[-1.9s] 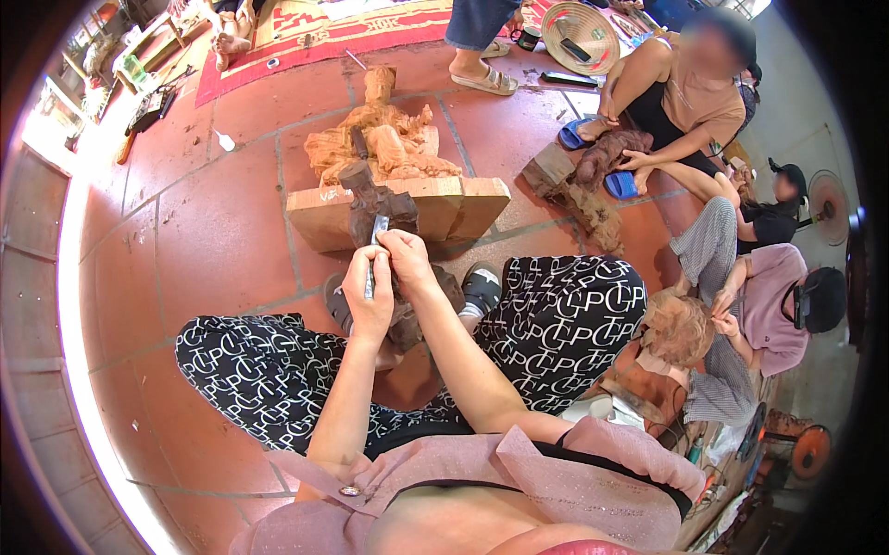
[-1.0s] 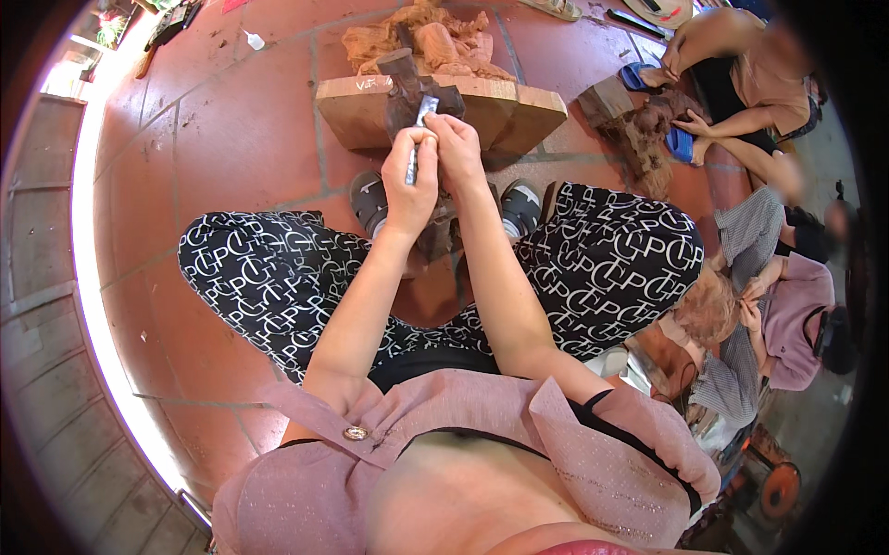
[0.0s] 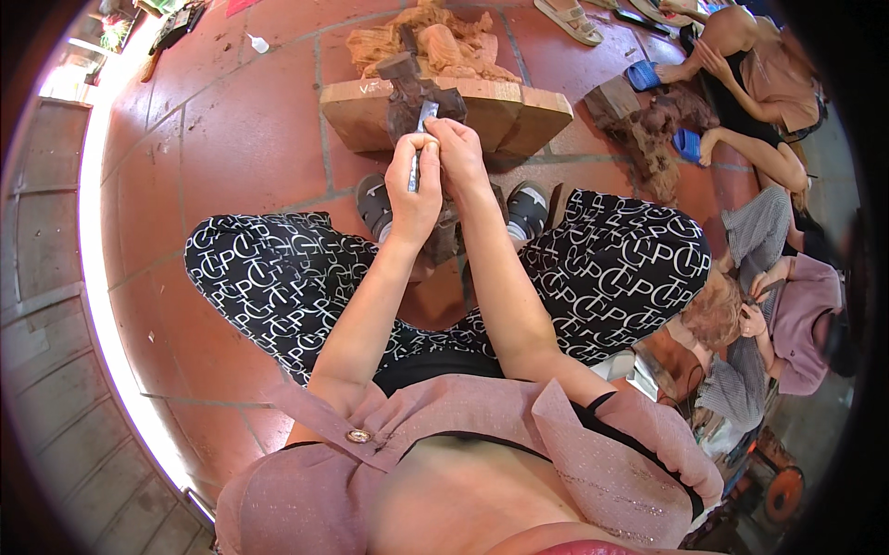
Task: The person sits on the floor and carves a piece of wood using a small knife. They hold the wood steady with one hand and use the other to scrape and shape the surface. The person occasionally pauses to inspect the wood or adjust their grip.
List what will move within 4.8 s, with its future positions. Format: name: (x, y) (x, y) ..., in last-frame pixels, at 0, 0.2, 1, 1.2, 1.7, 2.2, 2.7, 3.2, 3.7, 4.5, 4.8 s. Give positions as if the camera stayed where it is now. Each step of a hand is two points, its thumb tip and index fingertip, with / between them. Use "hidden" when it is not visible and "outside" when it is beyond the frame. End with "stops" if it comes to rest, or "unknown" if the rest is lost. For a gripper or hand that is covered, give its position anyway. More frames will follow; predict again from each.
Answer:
flat steel carving knife: (421, 144) (408, 158) (422, 135) (411, 149) (410, 147) (373, 162) (477, 85) outside hidden hidden hidden
dark wooden statue: (426, 153) (426, 153) (426, 153) (426, 153) (426, 153) (426, 153) (426, 153) (430, 157) (426, 163) (444, 173) (457, 174)
left hand: (431, 148)/(435, 151) (419, 158)/(425, 159) (433, 136)/(434, 140) (423, 149)/(424, 149) (422, 147)/(425, 151) (379, 155)/(387, 158) (390, 81)/(385, 56) (421, 132)/(399, 124) (391, 126)/(405, 122) (420, 123)/(430, 120) (442, 128)/(448, 126)
right hand: (424, 121)/(422, 138) (414, 131)/(413, 148) (433, 113)/(429, 127) (416, 125)/(416, 141) (421, 120)/(419, 143) (410, 141)/(406, 124) (444, 97)/(447, 89) outside (433, 73)/(424, 74) (405, 59)/(385, 50) (429, 73)/(413, 62)

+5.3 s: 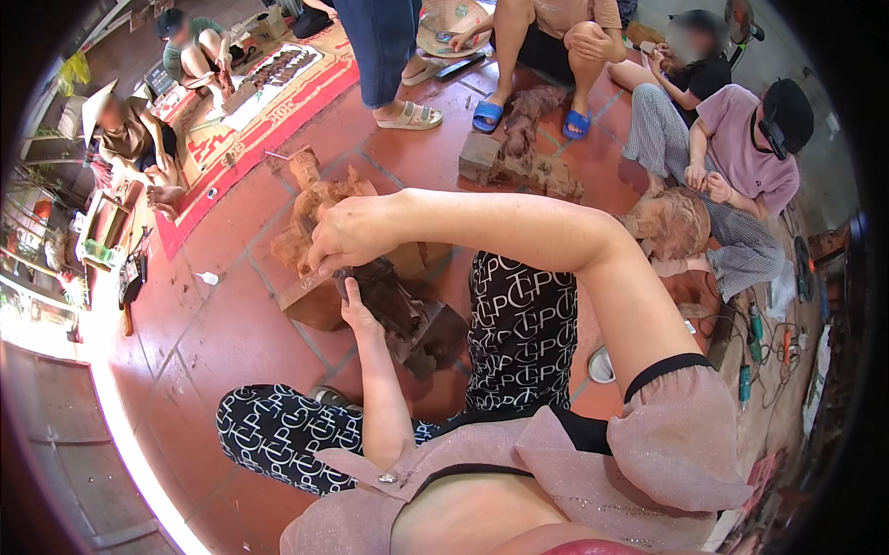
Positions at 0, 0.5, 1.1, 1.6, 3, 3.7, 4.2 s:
flat steel carving knife: hidden hidden (319, 264) (323, 262) (348, 213) (331, 240) (327, 248)
dark wooden statue: (396, 308) (395, 309) (392, 304) (389, 303) (391, 292) stops
left hand: (348, 278)/(355, 275) (349, 279)/(350, 278) (344, 281)/(346, 279) (341, 282)/(338, 280) (362, 277)/(356, 277) stops
right hand: (328, 276)/(322, 270) (321, 281)/(331, 266) (331, 284)/(335, 269) (326, 276)/(323, 268) (347, 228)/(344, 224) (336, 250)/(325, 241) (332, 254)/(326, 250)

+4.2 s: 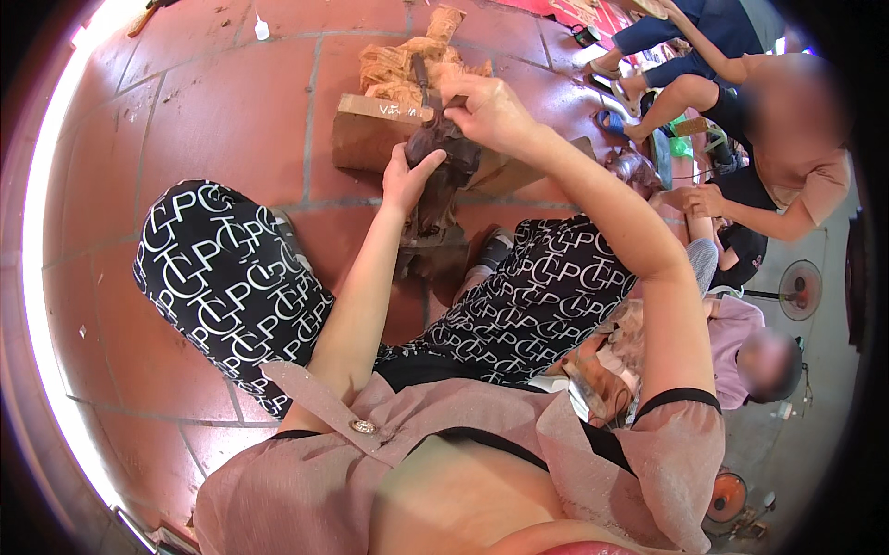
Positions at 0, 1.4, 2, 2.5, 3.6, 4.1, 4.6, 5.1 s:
flat steel carving knife: (454, 101) (473, 110) (473, 103) (458, 109) (482, 102) (481, 98) (485, 103) (477, 105)
right hand: (452, 110)/(452, 102) (457, 119)/(465, 113) (456, 118)/(463, 110) (451, 116)/(455, 107) (464, 119)/(469, 112) (459, 119)/(464, 110) (469, 120)/(474, 109) (461, 126)/(464, 117)

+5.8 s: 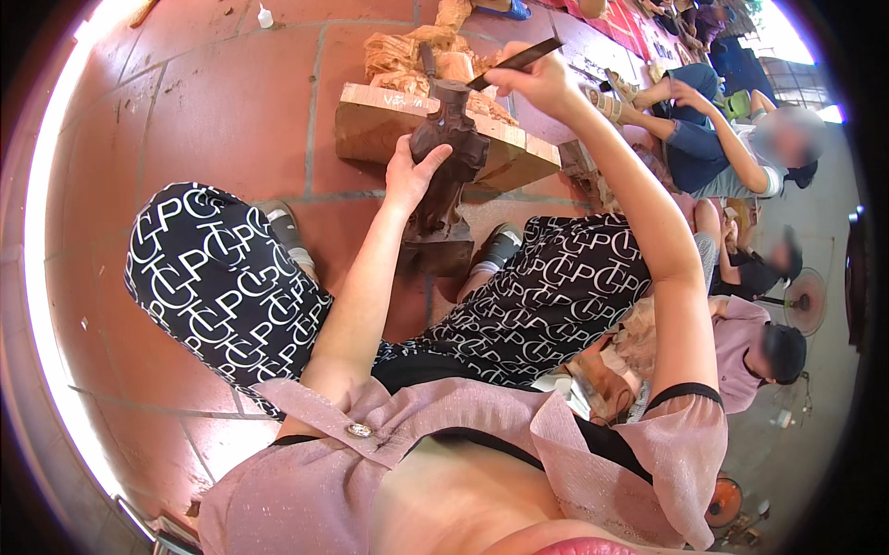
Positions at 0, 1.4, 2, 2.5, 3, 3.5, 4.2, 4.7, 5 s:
flat steel carving knife: (514, 64) (476, 74) (449, 72) (455, 73) (487, 64) (465, 71) (460, 65) (450, 53) (462, 64)
right hand: (490, 77)/(501, 79) (451, 104)/(467, 109) (442, 102)/(464, 93) (443, 100)/(462, 84) (467, 85)/(477, 85) (455, 97)/(463, 89) (453, 88)/(456, 76) (449, 75)/(451, 65) (454, 86)/(455, 78)

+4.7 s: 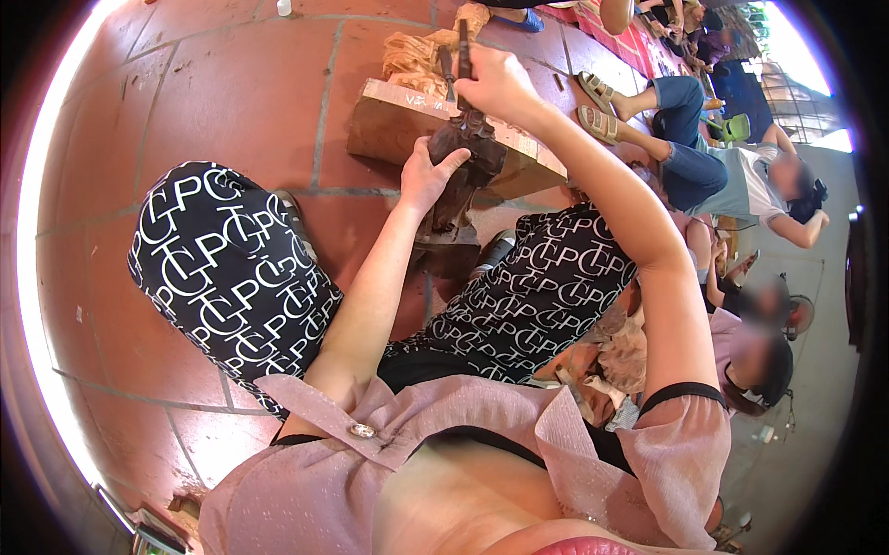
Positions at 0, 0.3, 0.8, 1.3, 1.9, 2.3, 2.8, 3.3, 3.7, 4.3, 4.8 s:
flat steel carving knife: (464, 62) (474, 74) (457, 74) (456, 71) (477, 86) hidden hidden hidden (575, 60) (527, 73) (521, 67)
dark wooden statue: (457, 183) (458, 182) (458, 185) (459, 181) (454, 183) (432, 180) (459, 169) (534, 258) stops
red cardboard box: hidden hidden hidden hidden hidden hidden (527, 488) (527, 488) (527, 488) (507, 479) (491, 435)
left hand: (466, 153)/(436, 141) (466, 154)/(439, 146) (468, 155)/(437, 143) (465, 154)/(438, 142) (461, 156)/(436, 144) (441, 149)/(427, 136) (443, 123)/(423, 111) (535, 80)/(515, 53) (573, 100)/(560, 75) (534, 87)/(540, 93) (526, 84)/(534, 89)
right hand: (461, 83)/(464, 74) (465, 94)/(466, 86) (461, 90)/(462, 84) (463, 91)/(461, 84) (470, 90)/(472, 88) (434, 85)/(433, 78) (451, 14)/(445, 9) (516, 21)/(516, 13) (628, 348)/(643, 350) (491, 483)/(502, 484) (472, 427)/(476, 424)

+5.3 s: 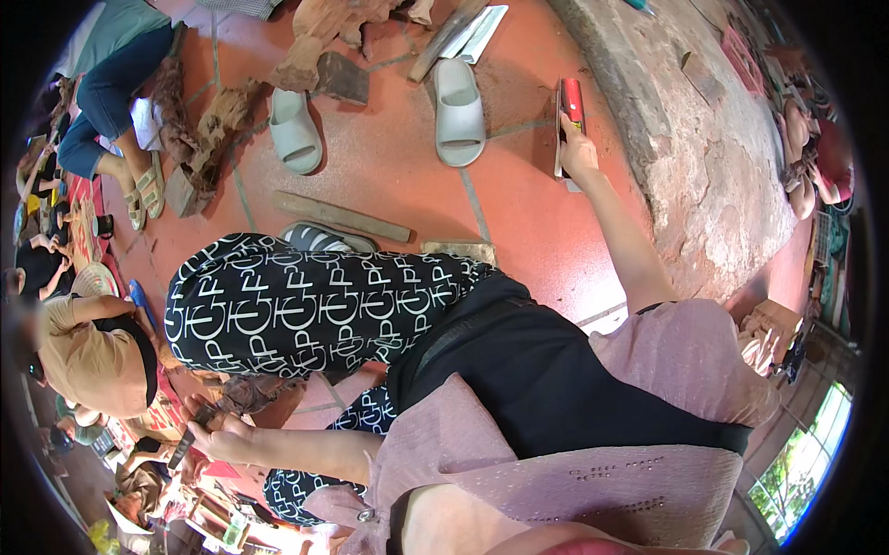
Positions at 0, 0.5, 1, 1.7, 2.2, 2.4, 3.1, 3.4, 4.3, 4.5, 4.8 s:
flat steel carving knife: (187, 438) (188, 438) (193, 441) (196, 420) (195, 418) (196, 411) (202, 416) (203, 421) hidden hidden hidden
red cardboard box: (569, 128) (580, 125) (578, 126) (588, 128) (598, 135) (609, 137) (603, 130) (596, 120) (161, 255) (146, 276) (172, 245)
left hand: (188, 424)/(183, 404) (190, 424)/(182, 404) (188, 413)/(183, 399) (200, 404)/(191, 401) (197, 407)/(186, 404) (198, 399)/(189, 397) (203, 406)/(194, 403) (202, 409)/(193, 406) (122, 214)/(116, 210) (167, 208)/(137, 214) (166, 234)/(175, 238)
right hand: (564, 144)/(560, 113) (594, 119)/(598, 93) (588, 110)/(592, 88) (599, 114)/(611, 88) (610, 112)/(613, 100) (623, 128)/(622, 124) (616, 124)/(615, 124) (618, 127)/(617, 127) (225, 133)/(211, 124) (162, 188)/(152, 185) (173, 170)/(164, 166)

